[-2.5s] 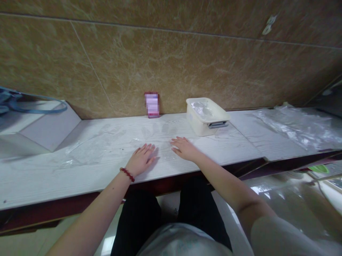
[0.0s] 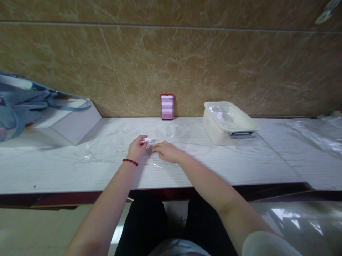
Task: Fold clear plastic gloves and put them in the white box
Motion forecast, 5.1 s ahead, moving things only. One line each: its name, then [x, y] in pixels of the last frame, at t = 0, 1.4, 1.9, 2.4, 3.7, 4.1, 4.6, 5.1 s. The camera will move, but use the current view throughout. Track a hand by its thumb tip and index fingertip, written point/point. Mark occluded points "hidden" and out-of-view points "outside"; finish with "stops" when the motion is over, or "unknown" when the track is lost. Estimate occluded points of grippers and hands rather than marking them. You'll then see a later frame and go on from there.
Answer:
left hand: [148, 142]/[147, 137] [154, 143]/[149, 134] [154, 142]/[151, 135] [149, 141]/[150, 140] [154, 147]/[155, 144] [156, 150]/[158, 146] [156, 152]/[158, 146] [158, 150]/[162, 144]
right hand: [159, 153]/[151, 153] [157, 142]/[155, 139] [157, 142]/[156, 140] [161, 143]/[159, 142] [168, 145]/[166, 140] stops

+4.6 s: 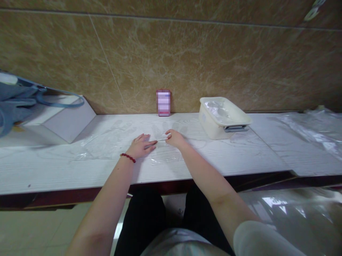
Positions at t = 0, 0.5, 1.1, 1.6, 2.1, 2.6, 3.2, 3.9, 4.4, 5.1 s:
right hand: [167, 141]/[165, 135] [167, 141]/[165, 136] [168, 141]/[166, 136] [158, 141]/[157, 138] [153, 152]/[158, 140] unknown

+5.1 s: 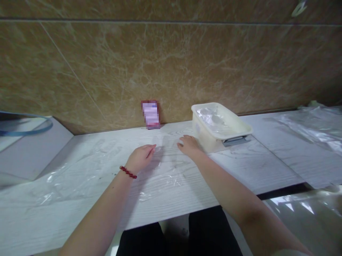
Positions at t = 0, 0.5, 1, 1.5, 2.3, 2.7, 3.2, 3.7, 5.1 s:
left hand: [155, 150]/[157, 147] [159, 152]/[161, 148] [159, 152]/[160, 149] [159, 152]/[160, 150] [159, 153]/[161, 150] [160, 153]/[162, 150] [160, 152]/[162, 147] [166, 145]/[165, 140] [167, 148]/[167, 147]
right hand: [178, 144]/[180, 140] [177, 143]/[179, 140] [178, 141]/[179, 138] [179, 141]/[179, 140] [179, 141]/[179, 141] [179, 141]/[178, 141] [176, 142]/[175, 139] [174, 142]/[173, 139] [169, 149]/[167, 144]

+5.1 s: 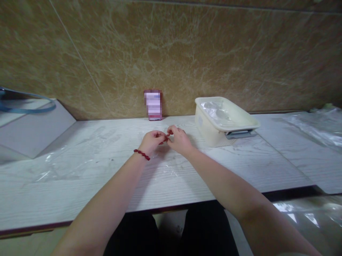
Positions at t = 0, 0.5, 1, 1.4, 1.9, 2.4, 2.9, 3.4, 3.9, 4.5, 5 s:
left hand: [166, 137]/[166, 137] [164, 137]/[162, 135] [162, 136]/[162, 134] [164, 138]/[162, 136] [166, 138]/[164, 134] [161, 139]/[164, 136] [159, 140]/[160, 137] [158, 141]/[159, 137] [163, 140]/[164, 137] [160, 141]/[163, 137] [160, 142]/[162, 138]
right hand: [169, 139]/[167, 133] [170, 139]/[168, 134] [169, 144]/[171, 136] [168, 146]/[172, 137] [169, 145]/[175, 141] [173, 144]/[174, 143] [171, 147]/[172, 143] [171, 143]/[170, 143] [174, 136]/[175, 138] [172, 145]/[171, 141] [173, 135]/[174, 136]

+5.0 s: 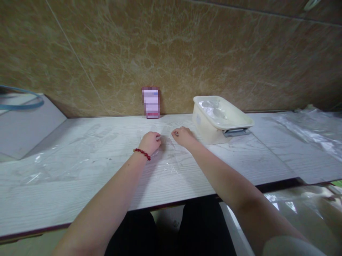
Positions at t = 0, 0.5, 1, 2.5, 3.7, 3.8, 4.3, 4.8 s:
left hand: [159, 140]/[160, 136] [163, 139]/[160, 138] [162, 140]/[160, 138] [161, 140]/[159, 136] [172, 151]/[166, 140] stops
right hand: [172, 133]/[173, 134] [166, 133]/[166, 128] [166, 132]/[166, 127] [173, 145]/[169, 139] [174, 146]/[169, 137] stops

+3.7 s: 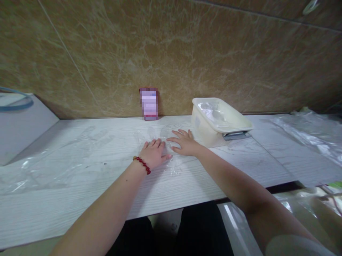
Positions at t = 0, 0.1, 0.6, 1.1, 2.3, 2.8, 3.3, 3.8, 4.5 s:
right hand: [172, 149]/[168, 140] [172, 149]/[167, 140] [171, 147]/[167, 137] [170, 148]/[168, 138] [159, 135]/[159, 128] [170, 142]/[168, 134] [172, 158]/[169, 146] [179, 164]/[175, 150] [177, 167]/[171, 153]

